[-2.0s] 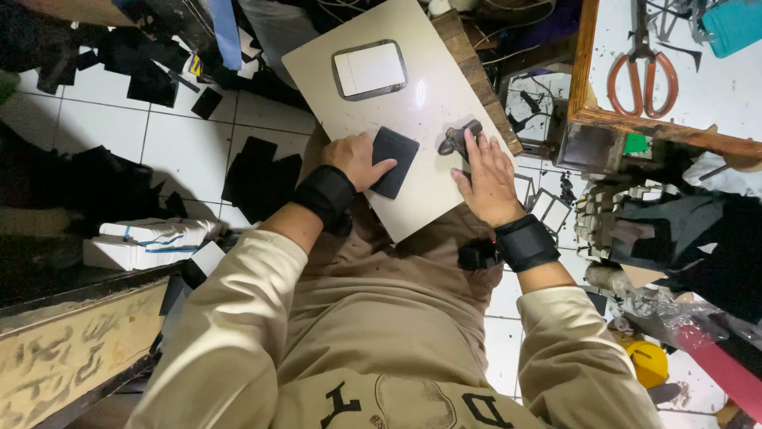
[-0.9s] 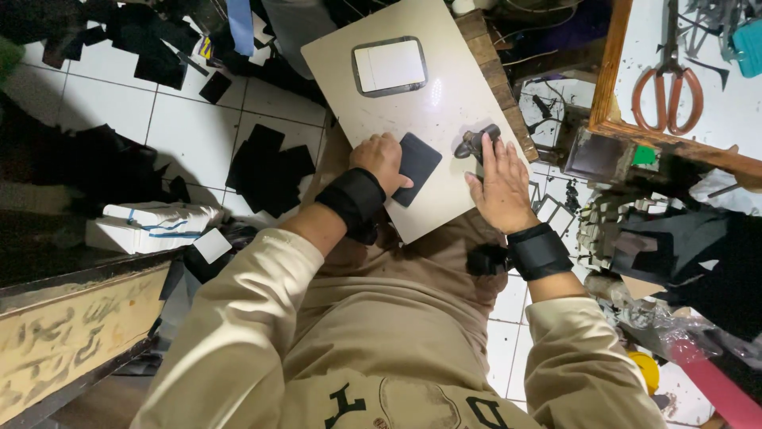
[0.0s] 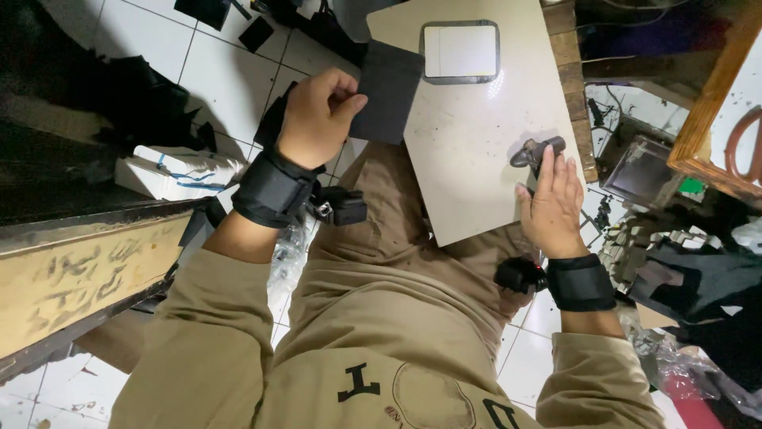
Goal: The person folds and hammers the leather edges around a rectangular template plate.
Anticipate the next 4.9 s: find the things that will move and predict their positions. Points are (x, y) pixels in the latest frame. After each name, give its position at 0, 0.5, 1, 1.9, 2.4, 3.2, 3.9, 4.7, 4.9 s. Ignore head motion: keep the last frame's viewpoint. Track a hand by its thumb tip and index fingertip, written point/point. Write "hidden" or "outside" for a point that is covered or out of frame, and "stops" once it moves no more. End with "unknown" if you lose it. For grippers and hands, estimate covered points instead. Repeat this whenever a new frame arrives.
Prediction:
black leather-covered rectangle: (386, 92) (289, 105) hidden hidden hidden hidden hidden hidden hidden
white template plate with black leather edging: (460, 51) (460, 51) (460, 51) (458, 115) (462, 177) (460, 177) (455, 178) (461, 176) (454, 181)
black-handled hammer: (541, 170) (541, 170) (541, 170) (541, 170) (549, 172) (511, 187) (483, 150) (529, 159) (548, 163)
left hand: (363, 100)/(354, 93) (278, 105)/(257, 95) (382, 85)/(372, 63) (457, 123)/(448, 68) (450, 178)/(444, 146) (438, 186)/(451, 170) (428, 188)/(451, 166) (442, 197)/(444, 180) (453, 177)/(478, 155)
right hand: (519, 189)/(552, 148) (519, 193)/(551, 152) (517, 193)/(548, 153) (516, 192)/(546, 154) (541, 183)/(555, 177) (500, 197)/(516, 192) (473, 161)/(489, 155) (513, 164)/(524, 160) (531, 169)/(543, 158)

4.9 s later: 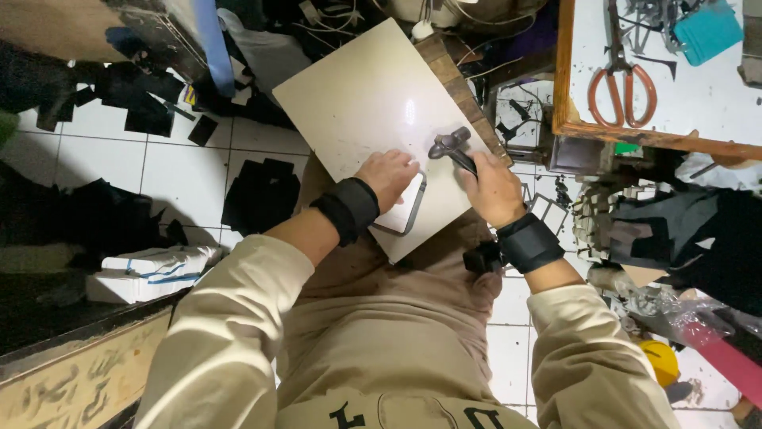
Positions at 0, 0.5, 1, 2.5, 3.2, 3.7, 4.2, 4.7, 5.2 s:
white template plate with black leather edging: (399, 200) (400, 206) (409, 212) (411, 204) (413, 207) (411, 205) (412, 201) stops
left hand: (401, 197)/(415, 172) (405, 191)/(400, 181) (403, 179)/(395, 181) (401, 214)/(394, 198) (398, 215)/(398, 185) (398, 212)/(401, 184) (397, 212)/(399, 183) (392, 211)/(397, 178) (391, 212)/(386, 194)
right hand: (462, 171)/(469, 159) (438, 183)/(443, 164) (409, 189)/(410, 184) (416, 185)/(406, 174) (422, 194)/(408, 181) (431, 203)/(414, 187) (444, 209)/(429, 193) (444, 210)/(425, 193) (413, 190)/(401, 168)

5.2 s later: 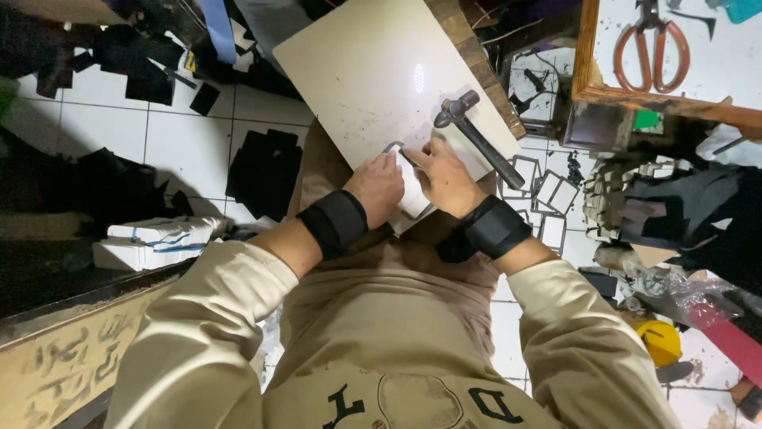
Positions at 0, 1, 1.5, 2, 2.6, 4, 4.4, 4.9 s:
white template plate with black leather edging: (411, 185) (412, 116) (413, 115) (432, 144) (414, 189) stops
left hand: (394, 196)/(389, 177) (414, 141)/(420, 129) (416, 141)/(421, 129) (407, 160)/(409, 150) (411, 167)/(405, 158) (409, 205)/(413, 158) (409, 201)/(420, 161) (411, 194)/(422, 161)
right hand: (418, 174)/(406, 150) (450, 160)/(461, 146) (456, 158)/(463, 149) (465, 144)/(454, 159) (429, 159)/(426, 156) (441, 180)/(427, 162) (437, 178)/(426, 162) (437, 181)/(430, 170)

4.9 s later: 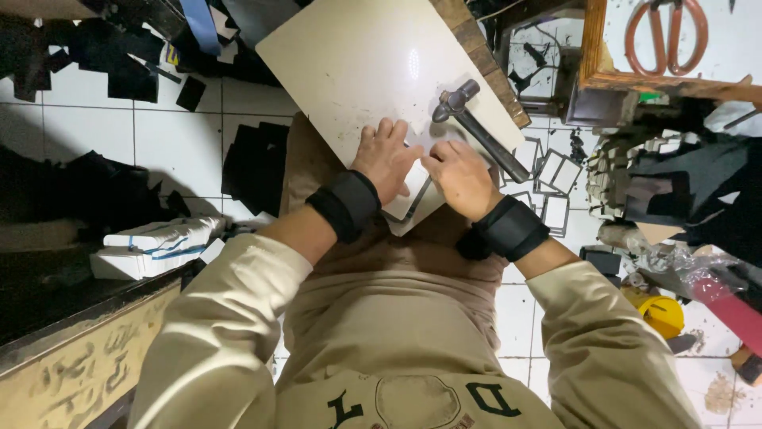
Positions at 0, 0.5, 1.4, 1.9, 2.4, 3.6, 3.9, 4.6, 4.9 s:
left hand: (406, 188)/(417, 154) (400, 173)/(397, 152) (412, 196)/(401, 171) (409, 199)/(400, 163) (407, 196)/(410, 159) (410, 204)/(426, 167) (408, 199)/(426, 166) (405, 201)/(413, 150) (406, 202)/(412, 151)
right hand: (432, 173)/(424, 163) (419, 173)/(424, 170) (419, 157)/(412, 151) (427, 177)/(415, 164) (437, 174)/(426, 166) (447, 181)/(437, 174) (448, 186)/(431, 173) (437, 170)/(437, 145) (438, 164)/(440, 161)

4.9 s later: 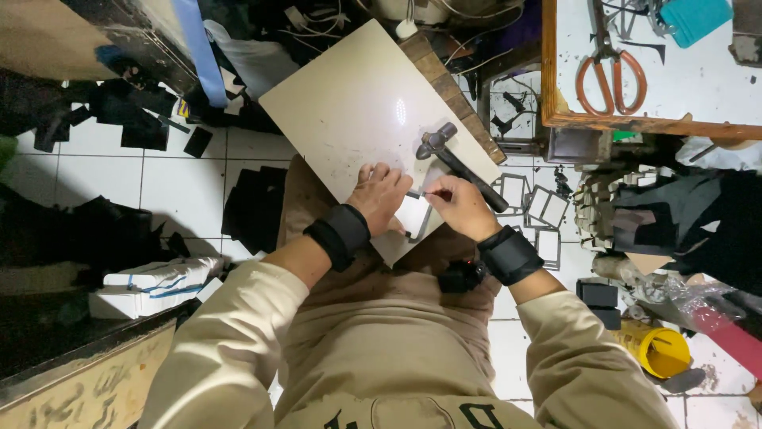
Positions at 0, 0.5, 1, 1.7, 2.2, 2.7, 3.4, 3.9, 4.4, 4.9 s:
white template plate with black leather edging: (407, 212) (406, 215) (404, 213) (401, 209) (404, 212) (401, 213) (398, 211) (398, 211) (393, 210) (400, 177)
left hand: (400, 234)/(404, 187) (409, 201)/(413, 193) (410, 195)/(408, 194) (415, 196)/(415, 192) (398, 230)/(402, 201) (394, 233)/(395, 213) (391, 229)/(391, 214) (389, 229)/(392, 208) (384, 217)/(380, 217) (379, 173)/(383, 157)
right hand: (428, 198)/(430, 195) (419, 199)/(423, 199) (421, 199)/(421, 200) (423, 193)/(418, 195) (425, 193)/(422, 191) (424, 196)/(416, 191) (423, 208)/(412, 198) (430, 210)/(411, 198) (424, 215)/(404, 200) (434, 185)/(434, 176)

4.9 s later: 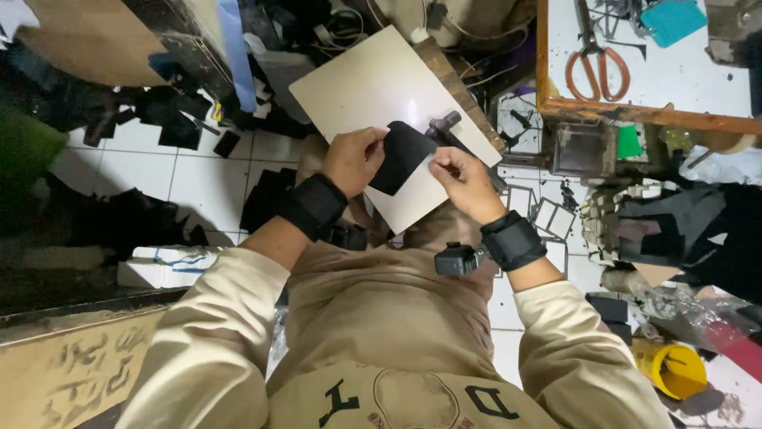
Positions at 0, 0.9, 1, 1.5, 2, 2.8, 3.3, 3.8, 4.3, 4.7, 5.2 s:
white template plate with black leather edging: (401, 157) (425, 143) (429, 139) (421, 138) (377, 166) (376, 191) (376, 194) (377, 195) (374, 194) (376, 191) (375, 180)
black-handled hammer: (454, 141) (454, 141) (454, 141) (454, 141) (454, 141) (454, 141) (454, 141) (454, 141) (454, 141) (434, 147) (396, 161)
left hand: (382, 152)/(387, 137) (389, 135)/(392, 126) (392, 135)/(395, 124) (399, 138)/(397, 128) (377, 187)/(379, 183) (370, 189)/(369, 191) (376, 196)/(376, 185) (373, 198)/(377, 174) (370, 191)/(373, 178) (372, 184)/(374, 183) (369, 196)/(366, 200)
right hand: (433, 166)/(433, 158) (447, 146)/(447, 133) (451, 143)/(453, 132) (442, 139)/(441, 130) (396, 161)/(395, 155) (388, 167)/(385, 164) (392, 178)/(380, 167) (400, 183)/(388, 175) (402, 186)/(390, 178) (429, 162)/(440, 139) (404, 175)/(401, 152)

